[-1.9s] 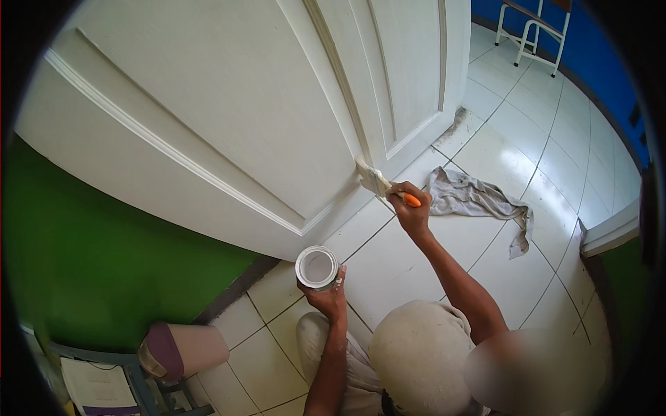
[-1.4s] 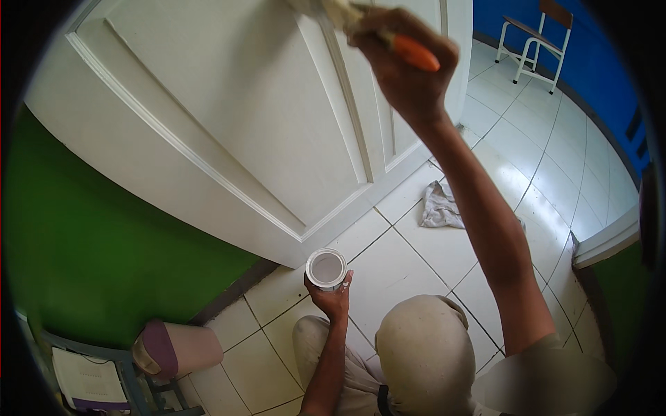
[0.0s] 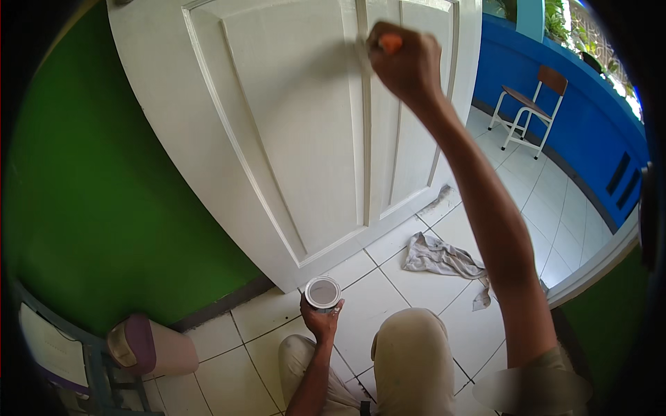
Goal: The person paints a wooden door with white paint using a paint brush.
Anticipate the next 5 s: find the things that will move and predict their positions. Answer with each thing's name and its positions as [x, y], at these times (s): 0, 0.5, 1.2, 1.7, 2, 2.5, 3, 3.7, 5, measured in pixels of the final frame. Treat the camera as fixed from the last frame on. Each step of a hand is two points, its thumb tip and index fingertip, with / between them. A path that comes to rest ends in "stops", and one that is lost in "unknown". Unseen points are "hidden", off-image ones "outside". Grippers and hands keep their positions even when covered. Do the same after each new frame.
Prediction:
paint brush with orange-tipped handle: [380, 44] [378, 105] [382, 68] [382, 132] [395, 13] outside outside [272, 135] [393, 2]
right hand: [375, 42]/[371, 42] [394, 109]/[385, 113] [390, 65]/[385, 67] [391, 148]/[387, 150] [393, 20]/[393, 15] [235, 0]/[210, 1] outside [279, 159]/[281, 159] outside

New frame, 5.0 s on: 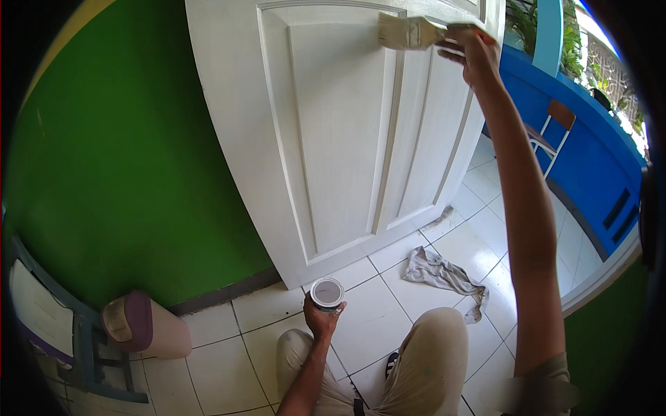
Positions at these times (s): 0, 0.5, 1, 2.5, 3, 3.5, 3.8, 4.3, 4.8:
paint brush with orange-tipped handle: [429, 33] [393, 209] [376, 246] [332, 152] [331, 277] [326, 209] [325, 256] [326, 214] [378, 262]
small can of white paint: [328, 294] [328, 296] [307, 300] [290, 301] [289, 302] [290, 302] [291, 302] [296, 300] [303, 299]
left hand: [345, 304]/[316, 291] [347, 306]/[318, 292] [327, 303]/[296, 298] [311, 299]/[277, 300] [309, 299]/[276, 302] [309, 300]/[276, 302] [312, 300]/[278, 302] [315, 299]/[282, 299] [321, 297]/[291, 295]
right hand: [446, 33]/[448, 27] [401, 215]/[407, 212] [376, 253]/[378, 253] [333, 170]/[338, 164] [332, 280]/[334, 278] [328, 225]/[336, 224] [329, 267]/[331, 264] [331, 226]/[333, 222] [377, 268]/[379, 265]

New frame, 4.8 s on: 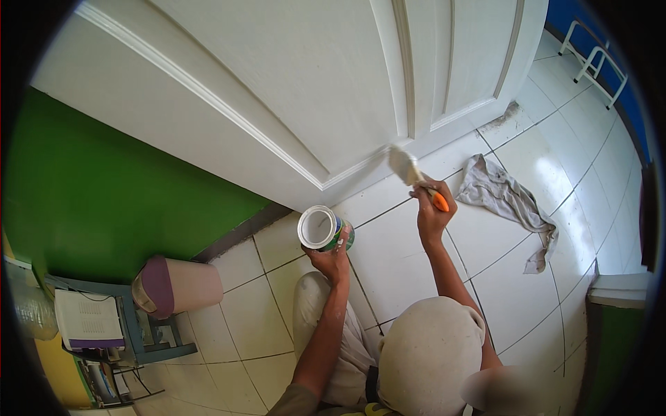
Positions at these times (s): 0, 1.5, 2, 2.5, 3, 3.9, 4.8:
paint brush with orange-tipped handle: [417, 179] [397, 212] [367, 240] [331, 229] [337, 234] [343, 235] [304, 253]
small can of white paint: [324, 230] [329, 228] [340, 219] [324, 222] [323, 225] [328, 223] [301, 230]
grey cloth rag: [506, 199] [506, 199] [506, 199] [505, 211] [465, 211] [456, 212] [465, 220]
left hand: [346, 227]/[311, 226] [351, 231]/[314, 219] [351, 236]/[330, 219] [338, 233]/[308, 219] [343, 237]/[311, 224] [348, 239]/[316, 225] [312, 244]/[287, 231]
right hand: [417, 187]/[419, 183] [403, 222]/[409, 218] [380, 259]/[383, 233] [459, 211]/[459, 211] [395, 194]/[398, 178] [379, 197]/[383, 183] [393, 202]/[393, 189]

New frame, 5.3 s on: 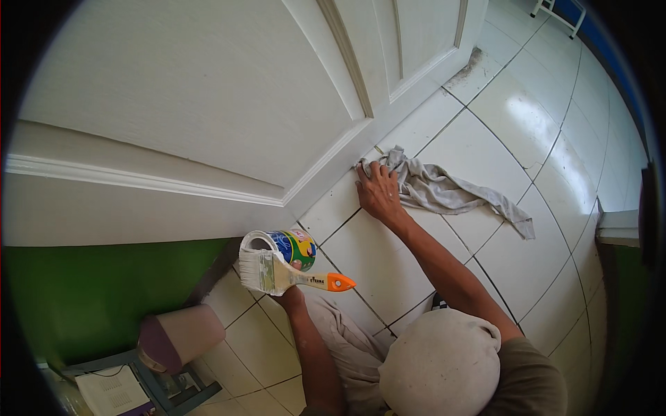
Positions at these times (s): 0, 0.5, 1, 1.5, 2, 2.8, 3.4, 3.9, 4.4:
paint brush with orange-tipped handle: [289, 276] [292, 274] [293, 270] [294, 270] [328, 257] [392, 187] [460, 170] [471, 121] [502, 114]
small can of white paint: [279, 251] [281, 249] [282, 246] [281, 247] [311, 237] [386, 151] [437, 129] [440, 87] [465, 84]
grey cloth rag: [445, 191] [440, 190] [442, 190] [443, 188] [518, 230] [538, 191] [518, 175] hidden hidden
left hand: [296, 264]/[266, 256] [297, 262]/[271, 253] [295, 259]/[267, 251] [298, 259]/[264, 253] [336, 254]/[298, 242] [399, 181]/[372, 161] [467, 165]/[430, 134] [481, 118]/[428, 92] [502, 102]/[440, 95]
right hand: [359, 186]/[359, 168] [358, 184]/[359, 175] [353, 186]/[360, 187] [362, 175]/[355, 169] [532, 201]/[536, 194] [546, 136]/[545, 128] [519, 168]/[526, 158] [509, 182]/[511, 174] [510, 167]/[509, 164]

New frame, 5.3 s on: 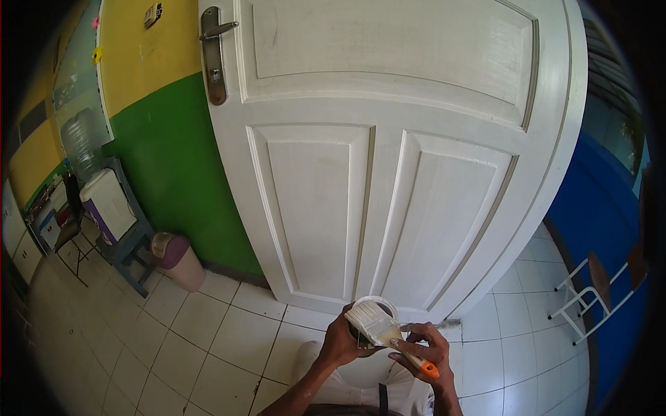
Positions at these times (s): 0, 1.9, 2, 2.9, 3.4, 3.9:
paint brush with orange-tipped handle: [391, 338] [337, 220] [336, 203] [352, 154] [376, 157] [402, 212]
small can of white paint: [373, 319] [323, 344] [323, 343] [325, 345] [329, 349] [338, 348]
left hand: [383, 347]/[363, 305] [339, 362]/[316, 334] [339, 361]/[315, 333] [339, 361]/[319, 334] [344, 367]/[325, 338] [353, 367]/[333, 336]
right hand: [391, 356]/[394, 340] [336, 235]/[332, 229] [337, 212]/[334, 207] [349, 168]/[343, 164] [372, 170]/[367, 165] [407, 213]/[404, 209]

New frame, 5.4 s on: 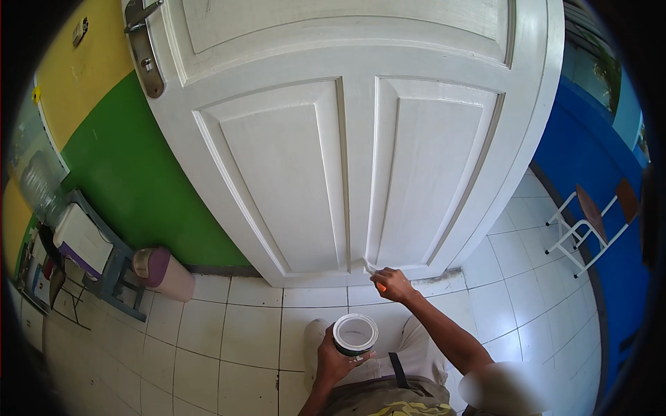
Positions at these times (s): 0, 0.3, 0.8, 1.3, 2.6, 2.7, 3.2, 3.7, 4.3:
paint brush with orange-tipped handle: [373, 275] [383, 216] [396, 266] [403, 316] [374, 315] [377, 312] [391, 298] [392, 312] [397, 312]
small can of white paint: [355, 336] [352, 337] [350, 335] [353, 325] [357, 302] [359, 303] [358, 302] [363, 307] [361, 309]
left hand: [373, 353]/[345, 325] [371, 353]/[342, 325] [370, 352]/[342, 324] [362, 332]/[343, 306] [373, 320]/[350, 280] [370, 319]/[348, 279] [366, 323]/[340, 283] [372, 324]/[344, 289] [374, 327]/[344, 294]
right hand: [375, 279]/[371, 275] [383, 222]/[382, 218] [393, 269]/[393, 263] [412, 320]/[415, 316] [379, 320]/[372, 314] [382, 321]/[376, 313] [390, 300]/[394, 294] [393, 314]/[395, 307] [402, 315]/[406, 309]

